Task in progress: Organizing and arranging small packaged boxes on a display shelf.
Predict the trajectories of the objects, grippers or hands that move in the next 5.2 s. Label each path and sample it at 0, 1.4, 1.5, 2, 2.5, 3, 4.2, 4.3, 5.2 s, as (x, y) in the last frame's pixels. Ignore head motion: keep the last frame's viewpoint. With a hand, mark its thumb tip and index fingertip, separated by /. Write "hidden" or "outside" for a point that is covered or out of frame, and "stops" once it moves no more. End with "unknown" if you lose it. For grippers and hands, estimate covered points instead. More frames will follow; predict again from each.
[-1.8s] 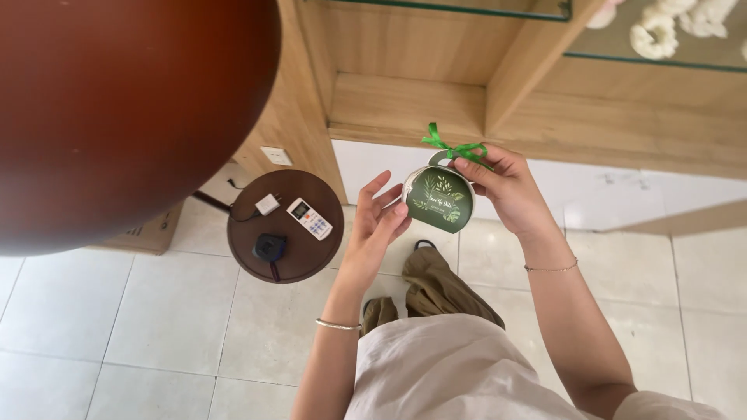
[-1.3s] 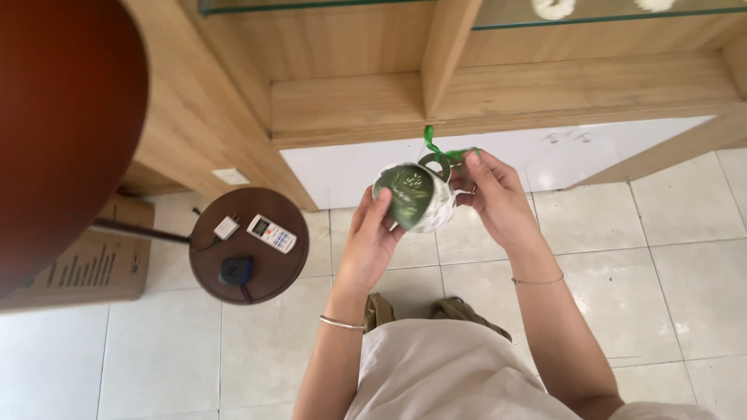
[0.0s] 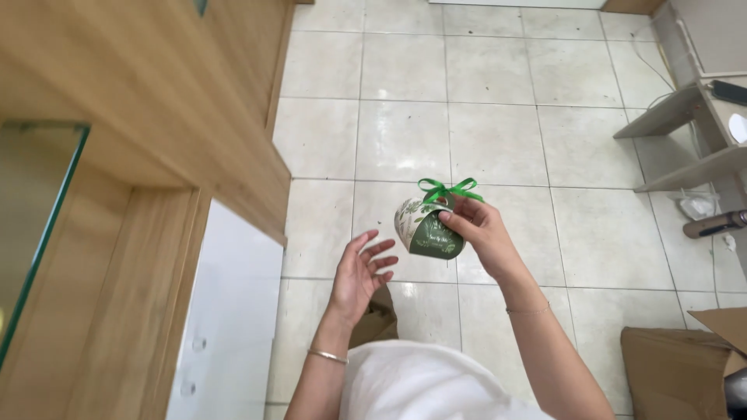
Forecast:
green gift box with ribbon bow: (428, 226) outside outside outside outside outside outside outside outside
left hand: (362, 237)/(379, 233) outside outside outside outside outside outside outside outside
right hand: (444, 216)/(439, 200) outside outside outside outside outside outside outside outside

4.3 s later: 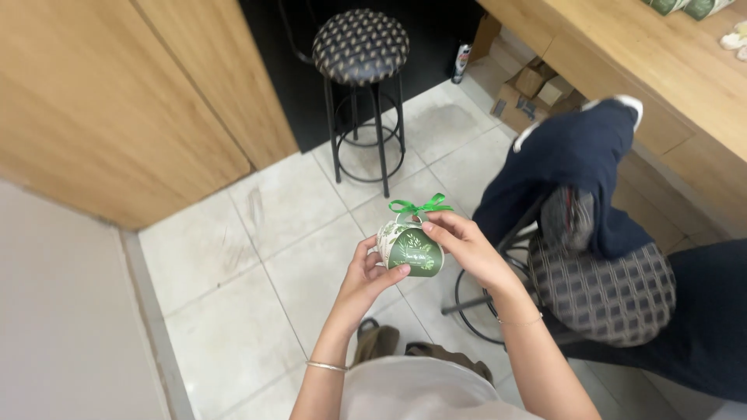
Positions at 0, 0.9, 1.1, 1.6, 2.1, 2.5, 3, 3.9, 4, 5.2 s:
green gift box with ribbon bow: (411, 246) (518, 15) (556, 6) outside outside (694, 15) (682, 21) outside outside hidden
left hand: (405, 268)/(386, 236) (509, 19)/(501, 11) (545, 7)/(541, 1) outside outside outside outside outside outside (391, 55)/(385, 58)
right hand: (427, 224)/(418, 221) outside outside outside outside (704, 13)/(710, 10) (691, 18)/(699, 14) outside outside outside

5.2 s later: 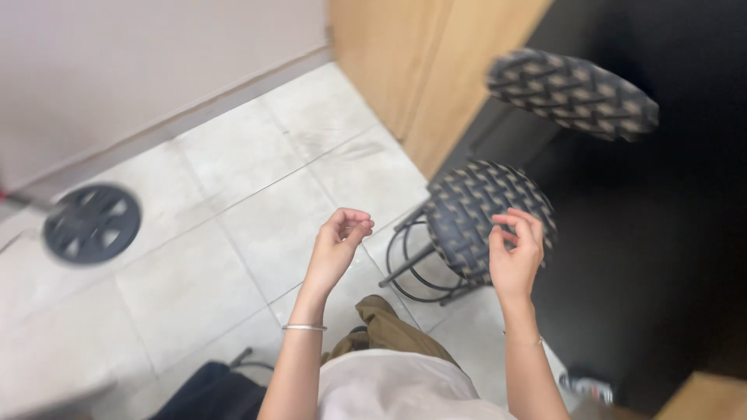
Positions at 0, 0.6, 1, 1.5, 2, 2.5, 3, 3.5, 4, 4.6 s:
left hand: (364, 225)/(366, 219) (239, 210)/(237, 205) (62, 130)/(67, 129) outside outside outside outside outside unknown
right hand: (497, 227)/(497, 218) (315, 143)/(308, 136) (134, 121)/(127, 119) outside outside outside outside outside unknown

